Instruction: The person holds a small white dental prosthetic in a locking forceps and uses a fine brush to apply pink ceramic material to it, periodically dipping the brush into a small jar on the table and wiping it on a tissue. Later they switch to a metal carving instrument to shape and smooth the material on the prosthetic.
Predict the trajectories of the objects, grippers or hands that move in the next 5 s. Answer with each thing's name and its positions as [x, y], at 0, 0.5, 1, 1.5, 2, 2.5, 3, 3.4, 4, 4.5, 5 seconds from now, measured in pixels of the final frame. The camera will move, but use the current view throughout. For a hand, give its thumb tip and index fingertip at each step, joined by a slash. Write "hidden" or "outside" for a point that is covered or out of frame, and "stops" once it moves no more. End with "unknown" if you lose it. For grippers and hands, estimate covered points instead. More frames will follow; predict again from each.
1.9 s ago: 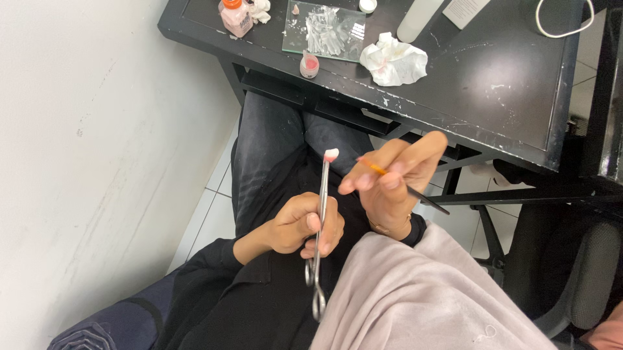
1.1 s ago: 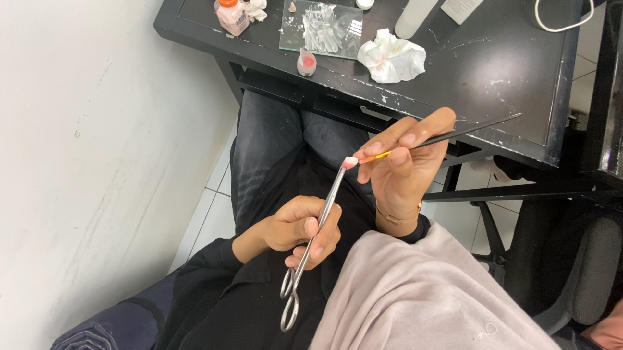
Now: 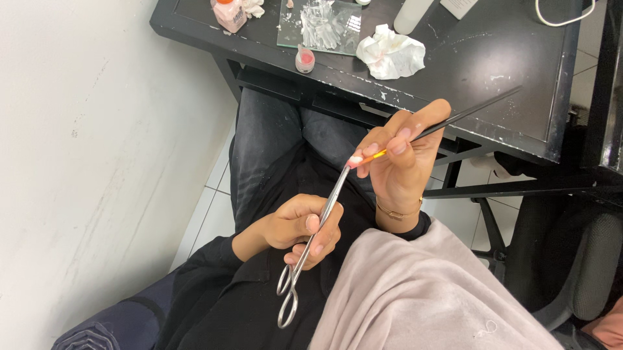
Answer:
fine black brush with orange ferrule: [438, 126] [439, 124] [445, 124] [449, 121] [455, 125] [466, 137] [475, 147] [479, 151] [485, 157] [486, 161] [488, 164]
left hand: [310, 217]/[313, 247] [314, 214]/[315, 245] [313, 213]/[314, 243] [311, 204]/[308, 237] [303, 203]/[303, 236] [302, 206]/[302, 239] [310, 209]/[309, 241] [311, 211]/[310, 242] [311, 207]/[310, 240] [309, 207]/[310, 240] [307, 211]/[308, 244]
right hand: [401, 136]/[407, 135] [396, 133]/[407, 134] [395, 133]/[408, 134] [397, 129]/[412, 129] [402, 133]/[421, 125] [401, 140]/[421, 133] [398, 145]/[422, 138] [395, 149]/[421, 142] [397, 150]/[424, 143] [398, 156]/[425, 150] [406, 159]/[431, 150]

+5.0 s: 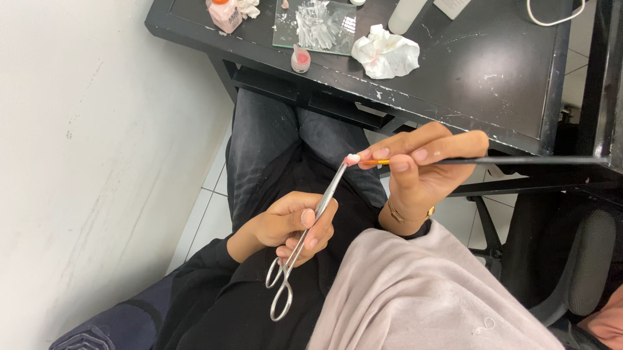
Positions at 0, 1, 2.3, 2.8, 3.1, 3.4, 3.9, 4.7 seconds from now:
fine black brush with orange ferrule: [483, 160] [481, 148] [478, 143] [486, 148] [488, 152] [487, 152] [488, 151] [486, 161]
left hand: [305, 210]/[306, 243] [320, 213]/[315, 239] [308, 198]/[301, 232] [314, 205]/[310, 235] stops
right hand: [402, 156]/[427, 148] [399, 149]/[421, 140] [411, 145]/[432, 136] [408, 141]/[431, 140] [405, 139]/[430, 140] [402, 144]/[426, 145] [403, 142]/[428, 143] [400, 153]/[426, 145]

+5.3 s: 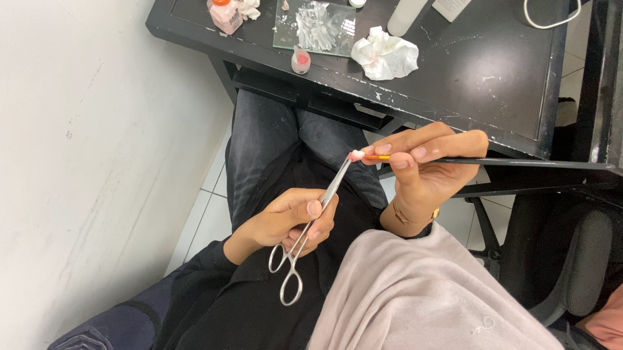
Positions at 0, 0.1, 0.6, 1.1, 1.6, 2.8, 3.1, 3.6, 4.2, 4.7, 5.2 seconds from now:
steel locking forceps: [312, 222] [313, 223] [314, 222] [309, 219] [306, 218] [305, 212] [305, 208] [306, 207] [307, 208] [308, 214] [312, 222]
fine black brush with orange ferrule: [485, 161] [485, 163] [484, 164] [483, 160] [482, 166] [485, 182] [485, 185] [485, 193] [486, 160] stops
left hand: [315, 201]/[310, 232] [315, 204]/[310, 233] [315, 203]/[311, 233] [309, 198]/[305, 232] [306, 195]/[301, 231] [310, 189]/[299, 220] [311, 189]/[299, 217] [312, 185]/[298, 218] [312, 184]/[300, 217] [317, 194]/[306, 221] [316, 195]/[314, 224]
right hand: [401, 155]/[425, 146] [398, 157]/[423, 148] [397, 155]/[423, 145] [404, 154]/[427, 143] [401, 158]/[426, 148] [407, 160]/[436, 154] [406, 158]/[437, 153] [405, 159]/[436, 158] [413, 151]/[437, 141] [413, 148]/[434, 139] [427, 152]/[444, 137]

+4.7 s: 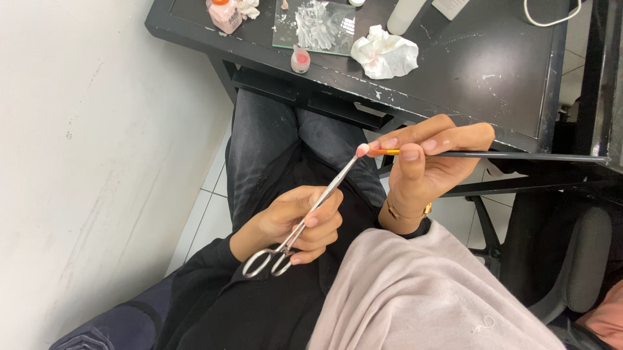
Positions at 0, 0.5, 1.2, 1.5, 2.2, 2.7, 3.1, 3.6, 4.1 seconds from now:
steel locking forceps: [309, 214] [313, 222] [321, 221] [322, 221] [325, 226] [297, 196] [285, 175] [291, 181] [295, 182]
small white and pink dental prosthetic: [362, 150] [363, 151] [358, 148] [358, 149] [367, 156] [318, 120] [304, 106] [305, 116] [314, 116]
fine black brush with orange ferrule: [487, 155] [488, 156] [483, 163] [483, 164] [475, 160] [474, 138] [418, 90] [379, 57] [400, 62]
left hand: [317, 194]/[307, 221] [316, 195]/[315, 224] [320, 198]/[324, 225] [320, 199]/[325, 226] [323, 203]/[329, 229] [297, 186]/[296, 203] [289, 172]/[280, 190] [296, 168]/[290, 192] [292, 161]/[295, 192]
right hand: [413, 147]/[435, 138] [428, 151]/[445, 136] [423, 158]/[441, 142] [425, 161]/[443, 143] [420, 149]/[441, 135] [467, 114]/[478, 116] [407, 85]/[413, 77] [380, 58]/[383, 55] [386, 93]/[401, 68]

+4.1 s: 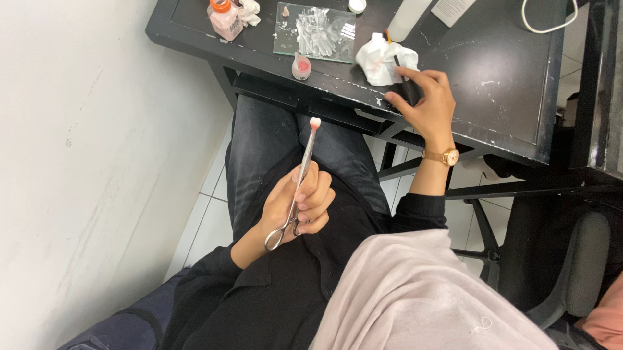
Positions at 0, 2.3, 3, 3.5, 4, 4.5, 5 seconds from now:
steel locking forceps: [297, 189] [305, 199] [323, 230] [331, 255] [296, 215] [303, 210] [304, 213]
small white and pink dental prosthetic: [315, 123] [323, 128] [330, 138] [331, 164] [262, 134] [285, 129] [289, 134]
metal carving knife: hidden outside [419, 140] [423, 162] [427, 147] [406, 96] [379, 99]
left hand: [294, 168]/[297, 199] [298, 176]/[312, 199] [313, 214]/[329, 209] [325, 243]/[334, 234] [280, 207]/[297, 203] [288, 197]/[307, 194] [290, 202]/[308, 199]
right hand: [386, 98]/[401, 74] outside [410, 155]/[407, 141] [390, 166]/[406, 150] [408, 133]/[424, 125] [387, 71]/[399, 75] [367, 80]/[371, 76]

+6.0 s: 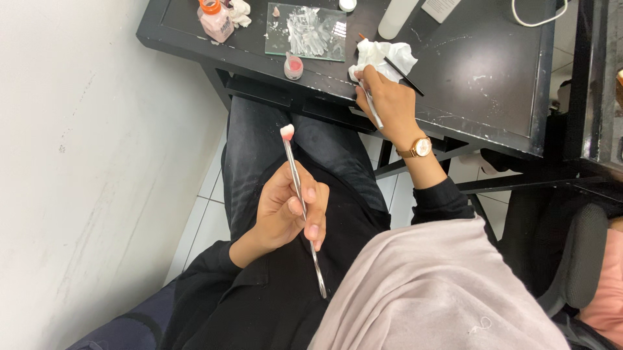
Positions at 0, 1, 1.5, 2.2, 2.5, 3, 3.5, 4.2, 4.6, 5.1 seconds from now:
steel locking forceps: [305, 213] [302, 210] [304, 213] [300, 214] [300, 210] [299, 208] [300, 209] [299, 209] [311, 203] [320, 210]
small white and pink dental prosthetic: [287, 132] [284, 128] [287, 131] [281, 132] [282, 127] [282, 128] [282, 126] [280, 126] [298, 121] [306, 136]
metal carving knife: [370, 101] [371, 113] [364, 118] [365, 124] [392, 121] [367, 121] [362, 126] [360, 129] [445, 134] [435, 172]
left hand: [290, 201]/[308, 198] [288, 198]/[306, 195] [291, 200]/[309, 197] [284, 201]/[302, 198] [283, 197]/[302, 194] [284, 197]/[302, 194] [285, 197]/[302, 194] [282, 197]/[300, 194] [299, 190]/[315, 184] [311, 199]/[326, 193]
right hand: [358, 88]/[361, 79] [358, 96]/[360, 87] [354, 102]/[357, 89] [357, 110]/[362, 97] [377, 95]/[386, 96] [354, 102]/[362, 98] [345, 110]/[356, 101] [341, 124]/[356, 118] [478, 121]/[416, 112] [475, 173]/[426, 157]

